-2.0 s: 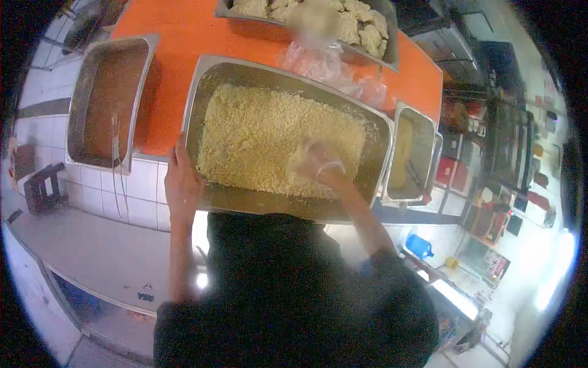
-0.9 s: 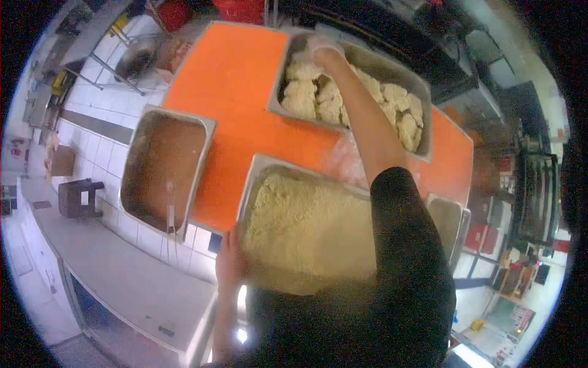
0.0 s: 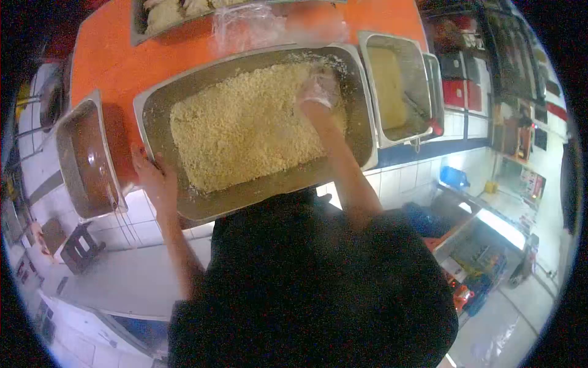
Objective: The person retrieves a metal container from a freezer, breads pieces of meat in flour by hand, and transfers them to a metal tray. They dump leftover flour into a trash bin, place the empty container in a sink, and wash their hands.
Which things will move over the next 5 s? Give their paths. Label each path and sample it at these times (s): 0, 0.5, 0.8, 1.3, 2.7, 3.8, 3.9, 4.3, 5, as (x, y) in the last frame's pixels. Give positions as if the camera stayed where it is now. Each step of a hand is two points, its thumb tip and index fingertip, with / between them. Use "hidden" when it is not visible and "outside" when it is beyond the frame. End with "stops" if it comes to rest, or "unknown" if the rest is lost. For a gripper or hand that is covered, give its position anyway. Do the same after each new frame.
left hand: (151, 160)/(132, 147) (161, 159)/(149, 148) (159, 162)/(143, 151) (160, 159)/(146, 149) (160, 158)/(144, 148) (163, 161)/(145, 151) stops
right hand: (305, 85)/(314, 67) (301, 88)/(307, 76) (288, 94)/(288, 84) (320, 104)/(316, 94) (303, 84)/(309, 76) (264, 84)/(268, 74) (251, 88)/(254, 77) (207, 112)/(207, 101) (284, 83)/(289, 70)

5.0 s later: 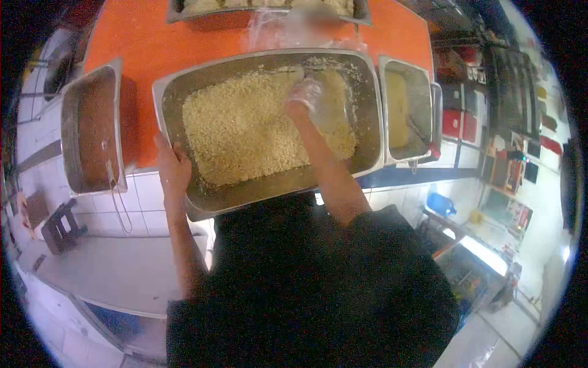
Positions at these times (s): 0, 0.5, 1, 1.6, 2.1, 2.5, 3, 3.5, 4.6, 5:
large steel flour pan: (268, 129) (271, 129) (263, 129) (261, 131) (262, 129) (263, 130) (264, 127) (266, 128) (258, 127) (253, 129)
right hand: (302, 90)/(309, 79) (217, 125)/(213, 118) (322, 155)/(327, 151) (273, 145)/(271, 132) (267, 143)/(264, 134) (301, 108)/(306, 99) (260, 101)/(257, 84) (287, 95)/(285, 81) (252, 166)/(254, 161) (227, 173)/(227, 167)

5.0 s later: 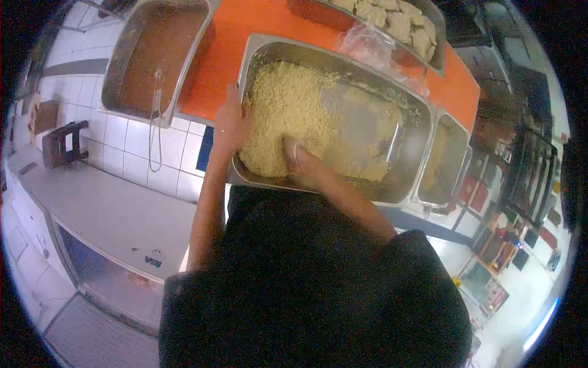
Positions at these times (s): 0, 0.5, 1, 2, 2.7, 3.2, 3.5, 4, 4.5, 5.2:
left hand: (246, 104)/(238, 91) (245, 100)/(236, 86) (245, 102)/(237, 89) (245, 104)/(237, 91) (246, 101)/(238, 90) (247, 99)/(237, 85) (244, 120)/(234, 104) (238, 148)/(229, 134) (238, 156)/(228, 145) (228, 221)/(230, 214)
right hand: (271, 154)/(271, 149) (301, 108)/(303, 98) (280, 98)/(281, 88) (265, 116)/(262, 105) (261, 100)/(263, 93) (305, 127)/(308, 112) (362, 152)/(364, 145) (397, 181)/(405, 172) (404, 189)/(415, 178) (234, 213)/(235, 215)

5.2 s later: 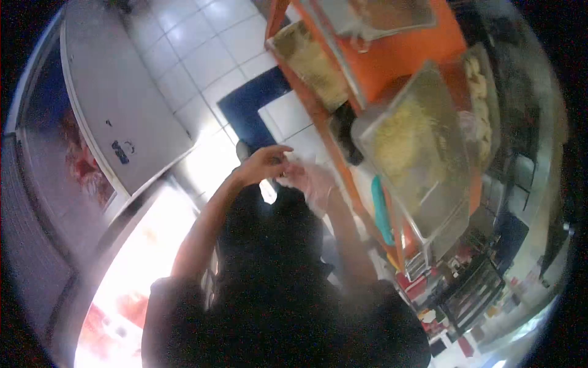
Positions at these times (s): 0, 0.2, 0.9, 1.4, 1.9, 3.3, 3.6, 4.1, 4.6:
large steel flour pan: (413, 152) (413, 152) (413, 152) (413, 152) (413, 152) (394, 176) (352, 237) (338, 314) (349, 329)
left hand: (288, 164)/(289, 159) (274, 134)/(273, 135) (288, 115)/(286, 118) (298, 116)/(296, 123) (276, 86)/(273, 91) (342, 108)/(345, 97) (323, 180)/(332, 166) (360, 295)/(366, 287) (383, 318)/(387, 314)
right hand: (300, 160)/(292, 164) (290, 132)/(282, 135) (300, 116)/(289, 112) (296, 126)/(289, 121) (320, 100)/(311, 95) (405, 263)/(406, 259) (349, 312)/(345, 306) (302, 344)/(299, 340) (299, 343)/(302, 339)

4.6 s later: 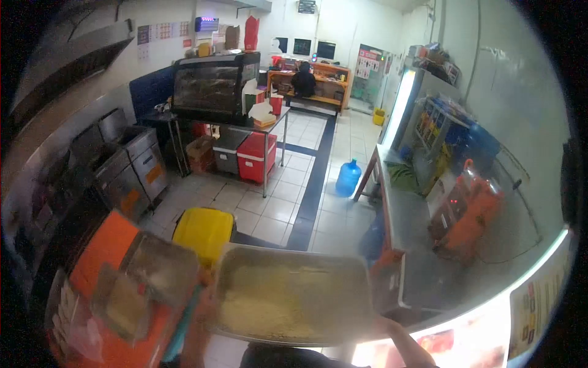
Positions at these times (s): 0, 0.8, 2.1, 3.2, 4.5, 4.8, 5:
large steel flour pan: (292, 294) (305, 182) (303, 183) (261, 244) (269, 240) (262, 246) (261, 245)
yellow trash bin lid: (204, 234) (204, 234) (257, 317) (272, 288) stops
left hand: (224, 298)/(222, 290) (262, 191)/(261, 191) (292, 277)/(290, 288) (261, 265)/(250, 270) (277, 275)/(268, 278) (295, 280)/(286, 283) (302, 282)/(293, 284)
right hand: (362, 327)/(355, 323) (355, 176)/(354, 175) (308, 154)/(304, 154) (274, 230)/(277, 226) (274, 236)/(283, 245) (273, 237)/(274, 246) (277, 233)/(278, 242)

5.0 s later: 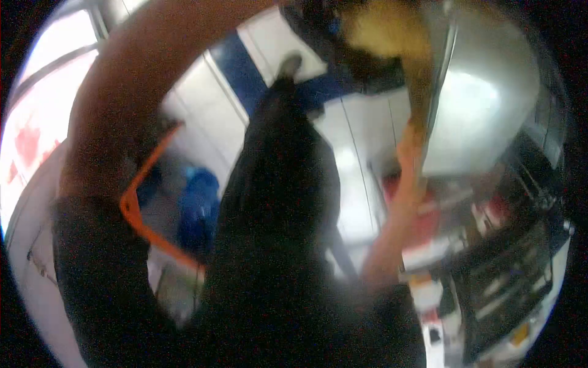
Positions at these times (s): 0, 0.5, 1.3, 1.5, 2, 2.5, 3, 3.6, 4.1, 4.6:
large steel flour pan: (473, 97) (462, 126) (375, 115) (405, 148) (453, 254) (424, 286) (140, 155) hidden hidden hidden
left hand: outside outside (337, 86)/(334, 79) (392, 130)/(373, 104) (447, 287)/(452, 258) (426, 335)/(446, 323) (77, 94)/(82, 97) unknown
right hand: (424, 140)/(413, 125) (421, 155)/(408, 139) (373, 176)/(367, 159) (384, 217)/(381, 200) (382, 305)/(394, 299) (370, 337)/(371, 333) (280, 283)/(295, 274) unknown

